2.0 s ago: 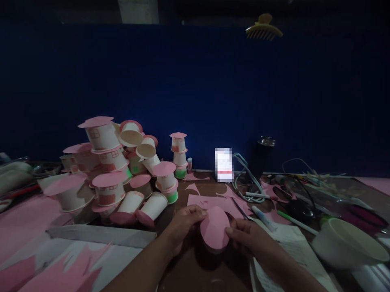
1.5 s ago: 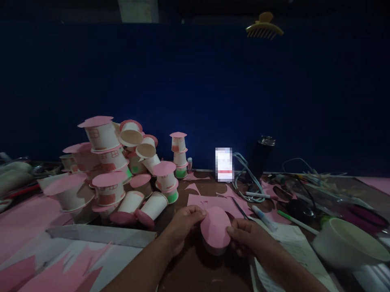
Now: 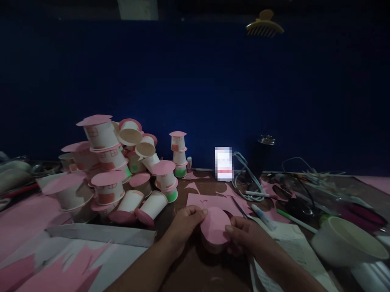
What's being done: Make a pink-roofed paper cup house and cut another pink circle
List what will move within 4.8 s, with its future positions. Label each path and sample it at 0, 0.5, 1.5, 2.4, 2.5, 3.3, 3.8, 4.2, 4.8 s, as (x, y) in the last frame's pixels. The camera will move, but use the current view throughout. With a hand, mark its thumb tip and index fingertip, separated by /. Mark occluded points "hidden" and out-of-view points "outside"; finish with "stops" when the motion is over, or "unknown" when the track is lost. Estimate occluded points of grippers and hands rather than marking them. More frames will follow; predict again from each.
right hand: (224, 224)/(230, 236) (225, 223)/(232, 235) (226, 221)/(231, 235) (225, 220)/(230, 236) (225, 221)/(230, 235) (227, 225)/(224, 203) (217, 235)/(214, 212) (218, 234)/(215, 212) (219, 230)/(215, 211)

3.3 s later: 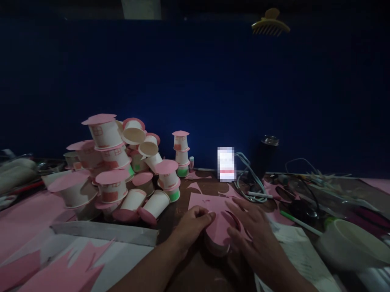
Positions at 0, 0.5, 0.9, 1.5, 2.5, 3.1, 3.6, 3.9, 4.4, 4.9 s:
left hand: (217, 212)/(210, 217) (215, 212)/(211, 209) (214, 215)/(220, 217) (214, 217)/(218, 220) (213, 218)/(218, 218) (217, 225)/(220, 217) (218, 226)/(221, 218) (218, 226)/(220, 219) (220, 226)/(223, 213) (219, 226)/(222, 214)
right hand: (231, 226)/(227, 203) (220, 235)/(217, 213) (221, 234)/(218, 212) (222, 230)/(218, 211) (223, 231)/(218, 212) (222, 232)/(218, 212) (223, 233)/(219, 212) (223, 232)/(222, 209) (219, 241)/(224, 210) (213, 263)/(219, 215)

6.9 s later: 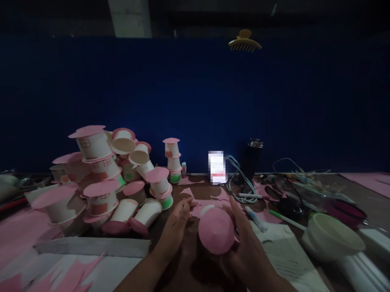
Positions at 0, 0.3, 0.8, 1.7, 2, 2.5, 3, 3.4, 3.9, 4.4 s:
paper cup house with pink roof: (216, 230) (216, 231) (213, 228) (215, 225) (212, 225) (214, 226) (201, 214) (201, 217) (201, 222) (197, 224)
black-handled scissors: (241, 221) (241, 221) (241, 221) (241, 221) (241, 221) (241, 221) (241, 221) (240, 221) (240, 212) (241, 214)
left hand: (187, 203)/(193, 198) (191, 206)/(198, 201) (205, 224)/(201, 202) (205, 223)/(199, 200) (201, 217)/(198, 198) (203, 220)/(201, 202) (196, 211)/(195, 194) (195, 212)/(192, 196) (196, 221)/(192, 194) (192, 222)/(192, 194)
right hand: (216, 238)/(229, 200) (216, 238)/(229, 200) (222, 238)/(225, 201) (218, 236)/(226, 197) (224, 254)/(224, 199) (223, 222)/(222, 203) (239, 205)/(239, 195) (242, 225)/(240, 218) (243, 221)/(238, 211) (240, 224)/(228, 207)

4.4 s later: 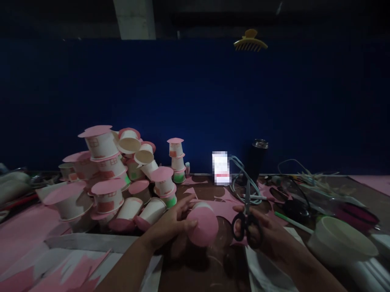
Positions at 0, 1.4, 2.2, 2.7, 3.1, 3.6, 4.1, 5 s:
paper cup house with pink roof: (202, 224) (200, 231) (202, 235) (202, 236) (203, 235) (203, 236) (202, 237) (201, 227)
black-handled scissors: (247, 215) (228, 235) (229, 237) (229, 238) (229, 238) (228, 237) (228, 239) (231, 230)
left hand: (197, 222)/(196, 194) (196, 226)/(198, 199) (198, 230)/(199, 201) (198, 230)/(200, 201) (198, 231)/(199, 202) (198, 231)/(200, 202) (198, 232)/(200, 202) (197, 223)/(196, 196)
right hand: (245, 225)/(233, 208) (232, 257)/(229, 261) (229, 257)/(224, 261) (230, 257)/(231, 266) (233, 259)/(228, 264) (229, 259)/(229, 267) (229, 256)/(222, 260) (229, 238)/(230, 249)

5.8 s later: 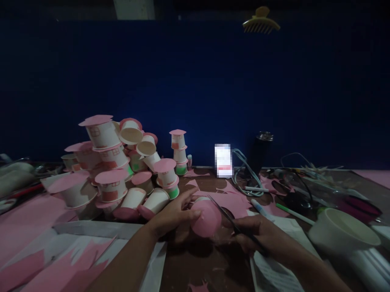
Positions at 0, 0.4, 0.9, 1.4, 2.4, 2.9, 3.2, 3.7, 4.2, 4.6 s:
paper cup house with pink roof: (205, 217) (205, 218) (205, 218) (205, 219) (207, 222) (208, 226) stops
left hand: (201, 213)/(200, 188) (201, 213)/(200, 189) (201, 214)/(200, 189) (201, 214)/(200, 189) (203, 217)/(203, 191) (203, 221)/(205, 194) (203, 222)/(205, 195) stops
right hand: (232, 239)/(226, 243) (231, 240)/(228, 244) (232, 238)/(227, 242) (232, 232)/(234, 237) (239, 243)/(235, 234) (241, 246)/(235, 237) stops

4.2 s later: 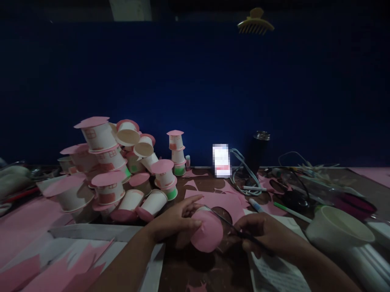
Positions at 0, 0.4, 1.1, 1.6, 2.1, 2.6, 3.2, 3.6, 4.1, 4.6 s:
paper cup house with pink roof: (206, 230) (206, 229) (206, 228) (202, 209) (198, 200) (197, 199) (204, 206) (214, 216) (225, 236) (218, 228)
black-handled scissors: (233, 229) (233, 228) (235, 227) (241, 208) (243, 207) (237, 208) (245, 218) (239, 203) stops
left hand: (200, 224)/(202, 195) (201, 225)/(203, 196) (201, 223)/(202, 194) (199, 207)/(195, 182) (194, 197)/(190, 179) (193, 197)/(189, 180) (198, 202)/(198, 187) (206, 212)/(207, 197) (221, 228)/(215, 212) (213, 213)/(209, 210)
right hand: (239, 247)/(234, 238) (239, 247)/(233, 237) (237, 242)/(235, 233) (238, 215)/(254, 219) (241, 215)/(257, 223) (239, 214)/(242, 216) (251, 221)/(256, 232) (241, 205)/(237, 191) (231, 219)/(220, 209) (230, 215)/(222, 207)

